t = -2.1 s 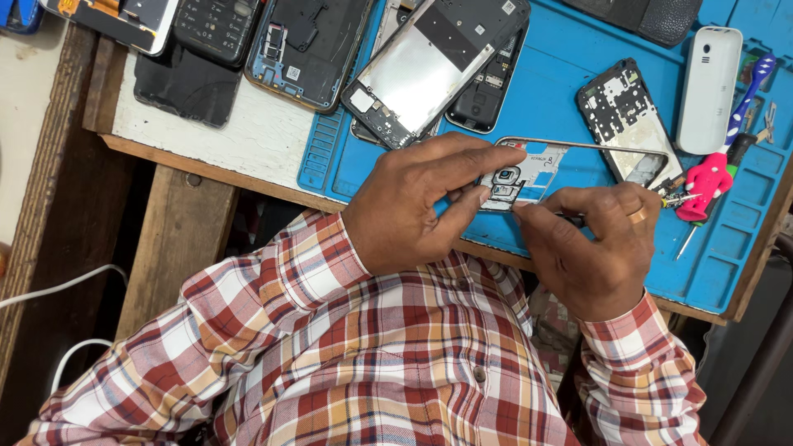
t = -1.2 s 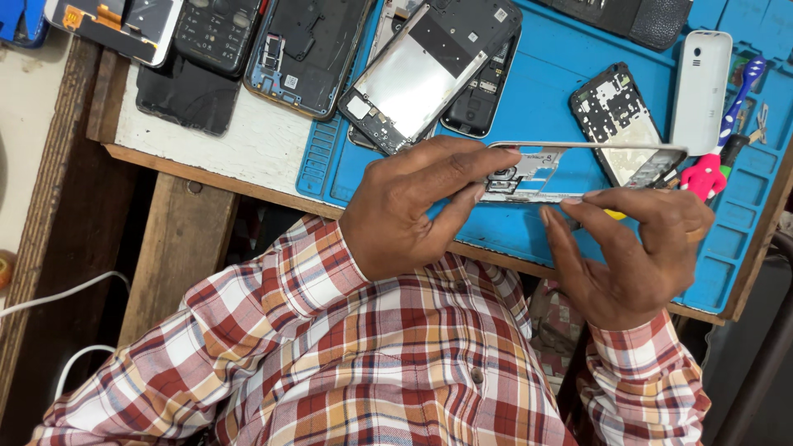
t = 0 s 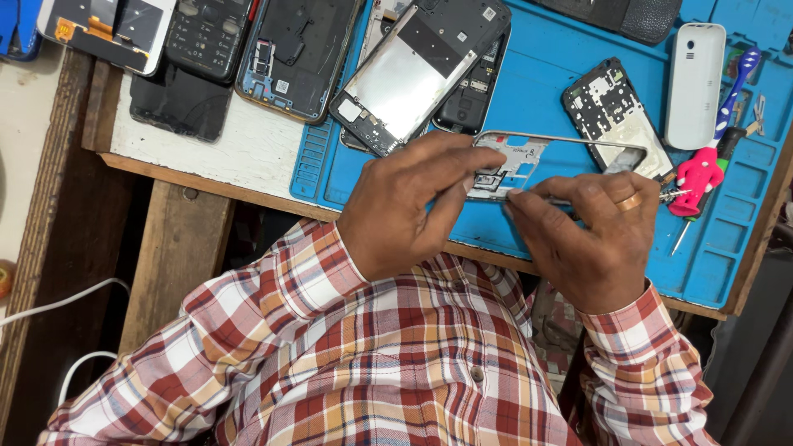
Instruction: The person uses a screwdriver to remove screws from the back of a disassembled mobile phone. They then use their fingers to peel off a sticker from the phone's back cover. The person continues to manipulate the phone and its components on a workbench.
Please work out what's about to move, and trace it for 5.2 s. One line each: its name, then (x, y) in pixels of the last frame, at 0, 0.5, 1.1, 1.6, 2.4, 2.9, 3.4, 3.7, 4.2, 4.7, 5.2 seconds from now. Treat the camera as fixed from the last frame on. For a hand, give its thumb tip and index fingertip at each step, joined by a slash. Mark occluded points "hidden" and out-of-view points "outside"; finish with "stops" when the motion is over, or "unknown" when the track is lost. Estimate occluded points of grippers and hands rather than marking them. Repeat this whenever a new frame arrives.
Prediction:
white and silver phone housing frame: (549, 168) (544, 176) (529, 179) (540, 176) (555, 181) (554, 181) (551, 180) (551, 173) (543, 159) (545, 164) (550, 179)
left hand: (465, 178)/(499, 154) (504, 226)/(520, 191) (505, 222)/(513, 203) (510, 222)/(516, 211) (487, 227)/(501, 219) (492, 239)/(517, 205) (486, 237)/(504, 217) (500, 217)/(510, 201) (500, 196)/(508, 181) (499, 205)/(506, 194) (498, 223)/(505, 213)
right hand: (512, 211)/(520, 201) (524, 216)/(531, 205) (523, 217)/(534, 203) (524, 218)/(538, 203) (523, 224)/(534, 226) (524, 222)/(533, 223) (522, 221)/(528, 224) (525, 219)/(531, 215) (525, 206)/(536, 190) (524, 211)/(530, 197) (523, 225)/(529, 216)

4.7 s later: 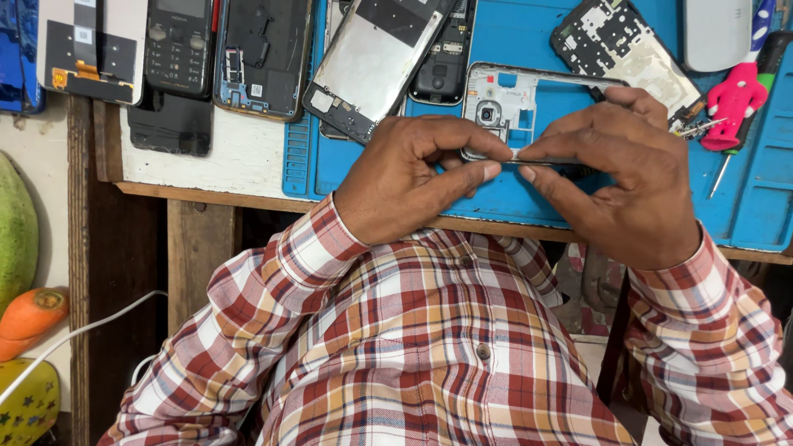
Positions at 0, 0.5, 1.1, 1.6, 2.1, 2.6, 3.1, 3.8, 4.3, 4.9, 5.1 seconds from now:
white and silver phone housing frame: (545, 116) (554, 132) (553, 119) (551, 114) (577, 108) (591, 109) (595, 121) (604, 162) (592, 180) (586, 174) (586, 173)
left hand: (497, 170)/(507, 158) (496, 190)/(507, 179) (504, 162)/(502, 156) (511, 151)/(513, 142) (499, 144)/(500, 62) (494, 148)/(506, 100) (498, 159)/(508, 121) (496, 181)/(506, 153) (501, 182)/(512, 146) (497, 183)/(505, 155) (498, 183)/(503, 156)
right hand: (532, 173)/(535, 156) (535, 188)/(538, 177) (528, 175)/(533, 145) (537, 166)/(545, 144) (549, 165)/(555, 165) (548, 169)/(545, 167) (654, 153)/(760, 96) (599, 166)/(629, 162) (591, 164)/(616, 169) (586, 167)/(607, 176) (585, 166)/(607, 175)

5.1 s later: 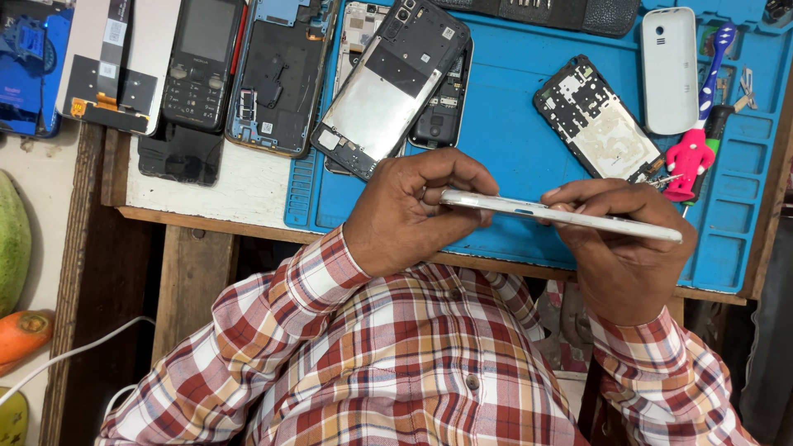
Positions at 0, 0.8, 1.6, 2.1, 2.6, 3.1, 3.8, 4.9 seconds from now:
white and silver phone housing frame: (561, 216) (557, 187) (533, 213) (547, 199) (545, 202) (528, 219) (574, 189) (569, 191)
left hand: (483, 222)/(488, 198) (488, 200)/(493, 178) (493, 213)/(488, 189) (491, 206)/(492, 177) (493, 211)/(494, 180) (494, 216)/(481, 191) (482, 200)/(493, 169) (485, 195)/(484, 159)
right hand: (561, 210)/(580, 218) (536, 220)/(561, 167) (521, 219)/(533, 210) (531, 215)/(538, 206) (531, 216)/(545, 210) (524, 224)/(534, 214) (547, 208)/(557, 199) (543, 206)/(555, 190)

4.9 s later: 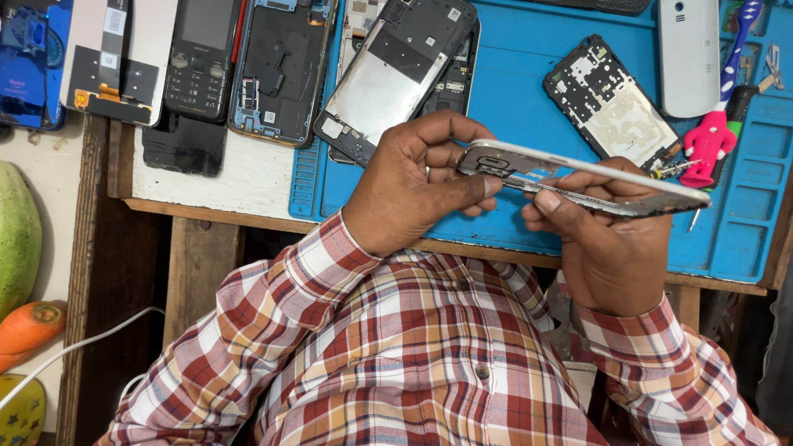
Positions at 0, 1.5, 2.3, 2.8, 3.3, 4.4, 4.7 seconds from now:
white and silver phone housing frame: (580, 180) (582, 167) (580, 165) (583, 169) (577, 157) (576, 163) (581, 164)
left hand: (493, 184)/(492, 148) (500, 196)/(492, 178) (498, 197)/(486, 178) (507, 214)/(498, 188) (508, 206)/(497, 178) (508, 218)/(503, 193) (505, 215)/(500, 193)
right hand: (552, 195)/(566, 178) (534, 208)/(537, 196) (539, 206)/(545, 210) (542, 213)/(547, 205) (567, 203)/(600, 203) (535, 208)/(531, 199) (539, 202)/(544, 203)

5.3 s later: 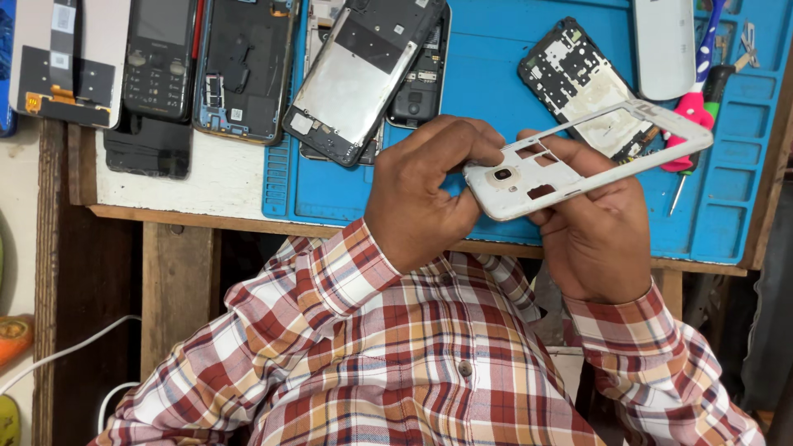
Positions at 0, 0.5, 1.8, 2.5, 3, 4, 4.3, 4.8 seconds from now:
white and silver phone housing frame: (585, 159) (563, 141) (577, 151) (581, 154) (575, 150) (571, 151) (580, 170) (602, 177)
left hand: (475, 175)/(488, 157) (484, 169)/(475, 151) (498, 179)/(491, 166) (503, 191)/(504, 173) (501, 195)/(502, 182) (499, 188)/(483, 168) (494, 198)/(476, 186) (514, 213)/(508, 192)
right hand: (548, 171)/(529, 137) (570, 191)/(580, 183) (535, 188)/(528, 187) (540, 192)/(547, 212) (538, 200)/(546, 212) (636, 175)/(766, 117) (548, 188)/(585, 113) (554, 201)/(576, 153)

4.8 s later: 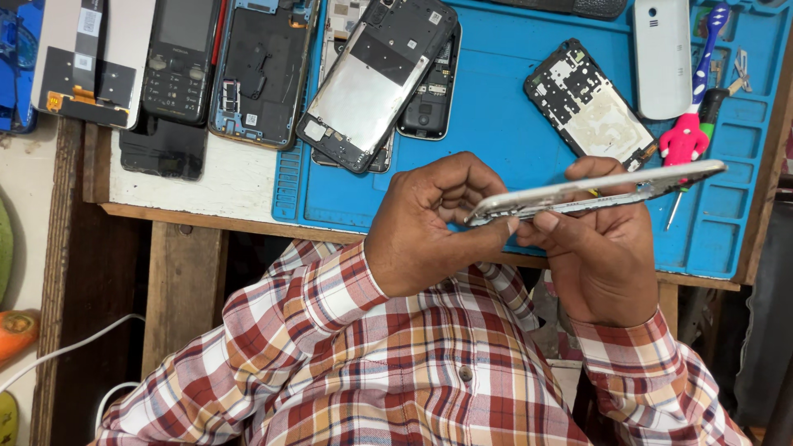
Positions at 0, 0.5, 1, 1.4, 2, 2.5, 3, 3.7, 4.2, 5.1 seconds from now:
white and silver phone housing frame: (592, 195) (587, 206) (577, 184) (579, 191) (594, 158) (582, 182) (575, 180) (572, 180) (576, 177) (569, 171)
left hand: (509, 227)/(504, 207) (515, 220)/(507, 202) (503, 204)/(506, 165) (504, 200)/(510, 164) (485, 180)/(510, 165) (485, 194)/(508, 168) (486, 190)/(505, 163) (488, 189)/(509, 170) (489, 187)/(505, 179) (493, 191)/(504, 184)
right hand: (547, 216)/(568, 171) (540, 226)/(548, 213) (546, 217)/(549, 209) (546, 219)/(553, 208) (540, 208)/(537, 206) (529, 205)/(539, 195) (526, 207)/(535, 197) (526, 208)/(537, 201) stops

